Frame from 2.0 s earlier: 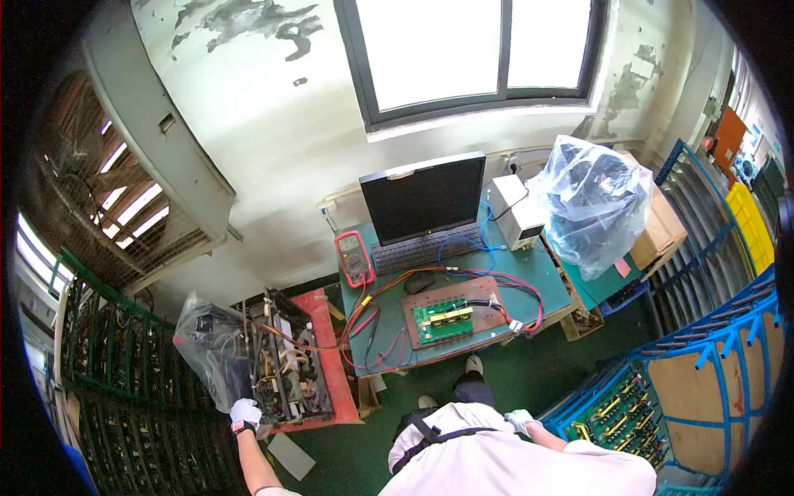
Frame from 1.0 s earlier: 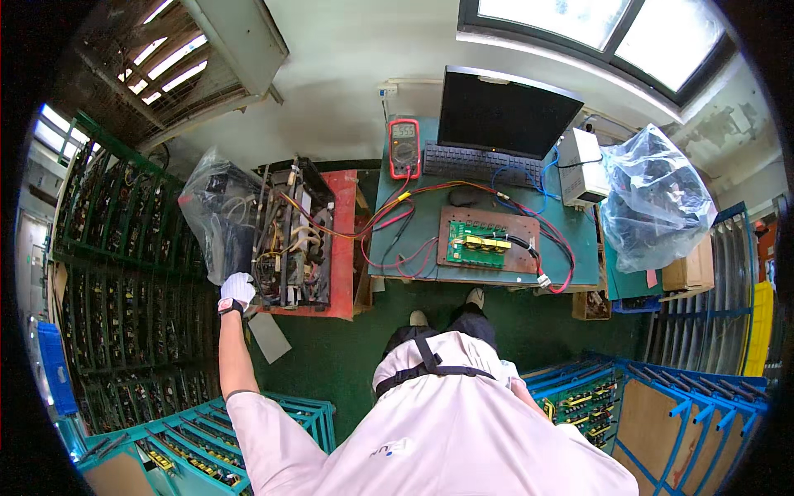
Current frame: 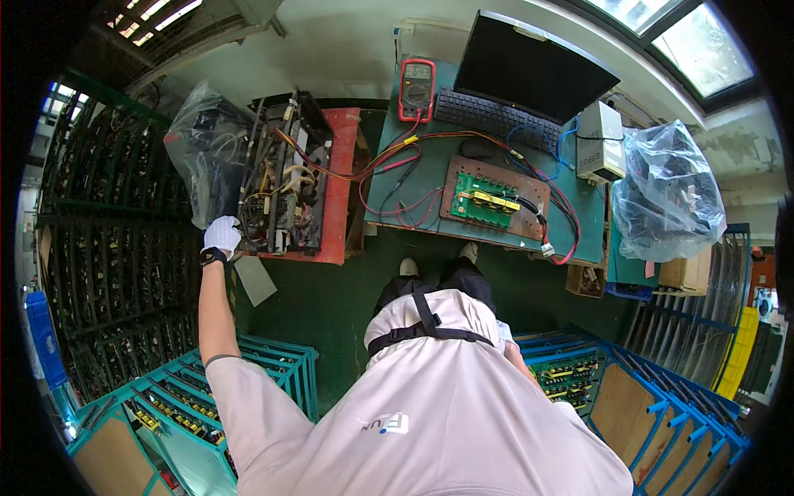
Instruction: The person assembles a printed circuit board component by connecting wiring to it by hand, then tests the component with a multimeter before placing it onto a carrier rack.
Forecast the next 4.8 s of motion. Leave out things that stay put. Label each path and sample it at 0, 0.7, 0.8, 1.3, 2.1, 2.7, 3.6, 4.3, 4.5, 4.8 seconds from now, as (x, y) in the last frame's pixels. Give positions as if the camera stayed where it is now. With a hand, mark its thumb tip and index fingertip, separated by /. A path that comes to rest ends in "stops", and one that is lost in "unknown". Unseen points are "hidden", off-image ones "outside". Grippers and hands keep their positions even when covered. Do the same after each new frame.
green circuit board with yellow transformers and wire lead: (488, 201) (488, 201) (488, 201) (488, 201) (488, 201) (488, 201) (488, 201) (487, 180) (464, 193) (358, 391)
red and black test cable with white connector: (555, 258) (555, 258) (555, 258) (545, 255) (554, 235) (559, 237) (559, 194) hidden hidden hidden
left hand: (232, 228)/(235, 223) (233, 229)/(238, 222) (246, 225)/(247, 214) (529, 251)/(519, 250) (538, 226)/(546, 227) (545, 229)/(552, 230) (520, 243)/(523, 251) (411, 367)/(414, 362) (405, 369)/(403, 360) (340, 386)/(350, 364)
right hand: (483, 325)/(478, 328) (512, 317)/(511, 316) (524, 311)/(522, 310) (536, 259)/(544, 255) (549, 241)/(542, 244) (555, 243)/(546, 242) (555, 206)/(558, 189) (498, 181)/(502, 167) (479, 189)/(474, 167) (367, 354)/(347, 362)

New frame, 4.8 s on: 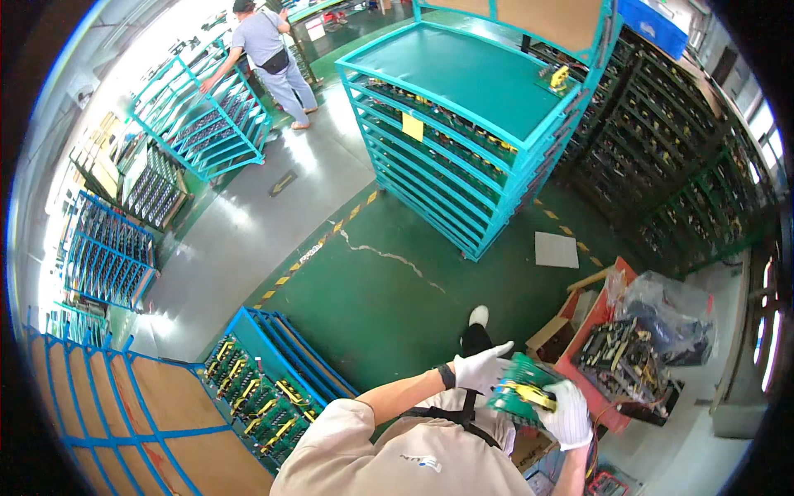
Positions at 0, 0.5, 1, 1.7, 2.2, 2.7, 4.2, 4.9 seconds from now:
green circuit board with yellow transformers and wire lead: (527, 391) (476, 186) (490, 79) (508, 80) (532, 100) (539, 101) (539, 93) (530, 77)
left hand: (510, 344)/(522, 370) (451, 178)/(477, 176) (463, 85)/(489, 84) (537, 72)/(545, 70) (554, 72)/(558, 73) (556, 76)/(559, 76) (513, 111)/(530, 94) (492, 93)/(507, 122)
right hand: (540, 409)/(549, 394) (502, 212)/(492, 161) (489, 96)/(514, 78) (504, 104)/(510, 87) (530, 105)/(537, 93) (538, 104)/(546, 92) (511, 119)/(522, 120) (454, 147)/(483, 143)

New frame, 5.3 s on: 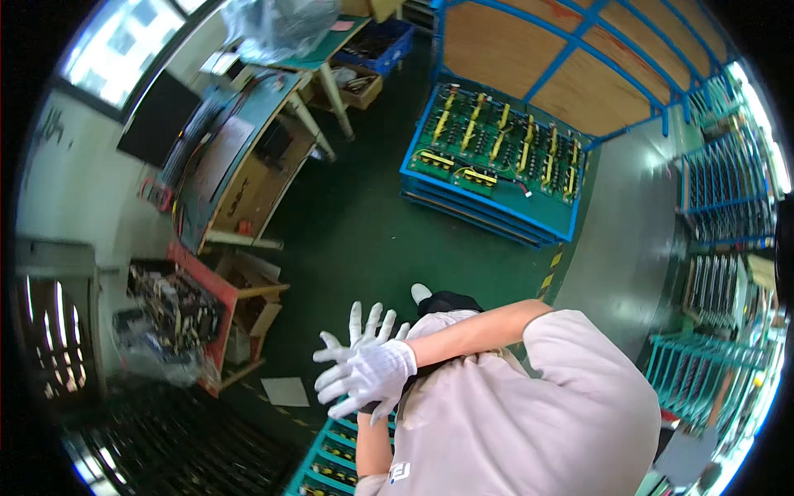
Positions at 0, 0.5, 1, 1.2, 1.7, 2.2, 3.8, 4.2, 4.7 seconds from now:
green circuit board with yellow transformers and wire lead: (478, 179) (478, 179) (478, 179) (468, 187) (471, 192) (471, 179) (484, 196) (412, 136) (297, 125)
left hand: (313, 352)/(348, 311) (363, 166)/(417, 171) (315, 196)/(335, 219) (300, 231)/(311, 257) (318, 255)/(321, 270) (453, 166)/(457, 159) (449, 159)/(452, 175) (411, 138)/(416, 142) (313, 128)/(305, 122)
right hand: (378, 422)/(333, 417) (352, 220)/(339, 190) (470, 179)/(471, 190) (472, 182)/(470, 194) (473, 180)/(471, 197) (466, 178)/(468, 191) (484, 204)/(494, 207) (420, 143)/(425, 135) (304, 126)/(290, 109)

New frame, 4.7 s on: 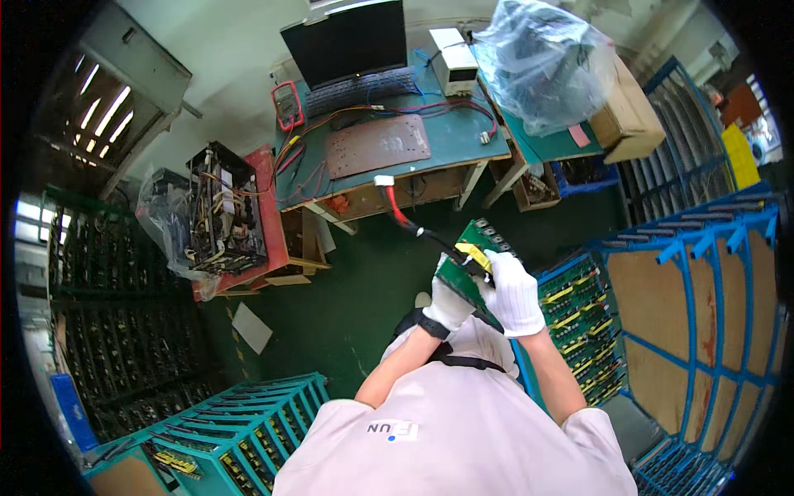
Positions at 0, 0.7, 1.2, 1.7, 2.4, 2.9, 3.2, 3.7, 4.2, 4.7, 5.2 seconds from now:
green circuit board with yellow transformers and wire lead: (476, 264) (403, 194) (349, 134) (373, 144) (367, 154) (368, 156) (370, 160) (365, 161) (362, 152) stops
red and black test cable with white connector: (485, 136) (485, 136) (485, 136) (485, 136) (485, 136) (485, 136) (485, 136) (485, 136) (485, 136) (481, 146) (446, 142)
left hand: (485, 278)/(485, 264) (366, 197)/(388, 188) (341, 117)/(365, 110) (334, 162)/(331, 150) (335, 174)/(336, 152) (336, 174)/(337, 152) unknown
right hand: (482, 280)/(488, 254) (404, 191)/(412, 180) (374, 124)/(352, 113) (387, 144)/(383, 134) (376, 153)/(375, 143) (379, 154)/(376, 146) (381, 159)/(378, 150) (377, 155)/(376, 154) (430, 153)/(420, 139) (485, 146)/(488, 142) (447, 143)/(448, 152)

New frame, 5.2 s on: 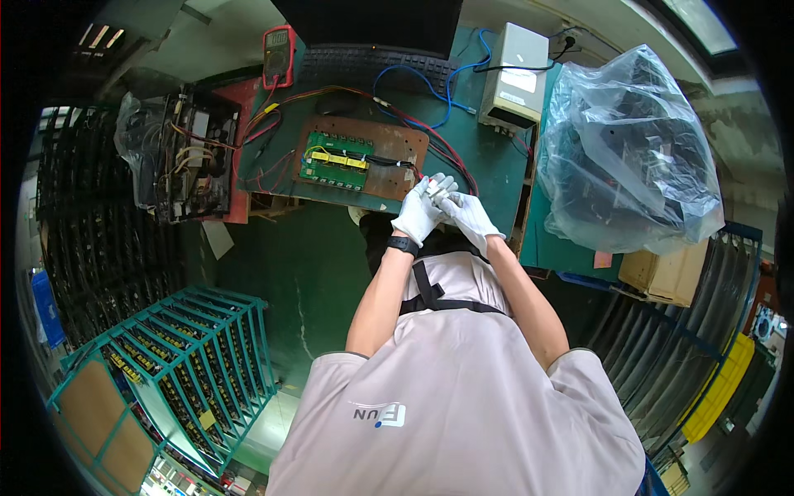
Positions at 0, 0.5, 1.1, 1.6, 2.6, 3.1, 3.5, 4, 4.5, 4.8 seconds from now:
left hand: (424, 178)/(440, 174) (415, 180)/(432, 174) (413, 179)/(430, 175) (412, 180)/(430, 175) (418, 176)/(436, 175) (420, 178)/(434, 177) (421, 179)/(436, 177) (351, 176)/(387, 187) (159, 186)/(159, 186) (163, 203)/(157, 204)
right hand: (439, 200)/(436, 206) (431, 201)/(434, 204) (427, 200)/(431, 205) (425, 201)/(431, 205) (431, 193)/(429, 201) (429, 195)/(429, 203) (427, 193)/(427, 202) (454, 188)/(451, 192) (481, 235)/(480, 229) (379, 270)/(379, 274)

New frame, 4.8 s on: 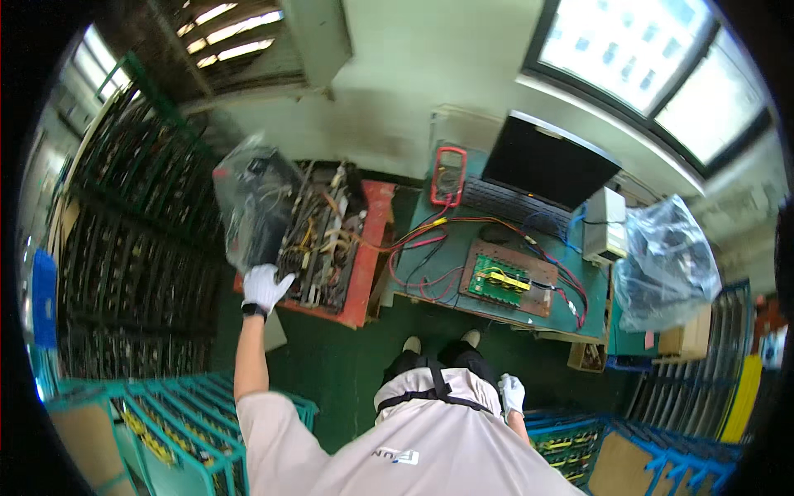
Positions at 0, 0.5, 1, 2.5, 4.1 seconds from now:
left hand: (294, 276)/(275, 274) (289, 280)/(273, 271) (295, 277)/(277, 267) (292, 277)/(273, 269) (425, 320)/(417, 322)
right hand: (506, 376)/(502, 380) (486, 402)/(479, 406) (516, 373)/(513, 385) (519, 400)/(529, 394) outside

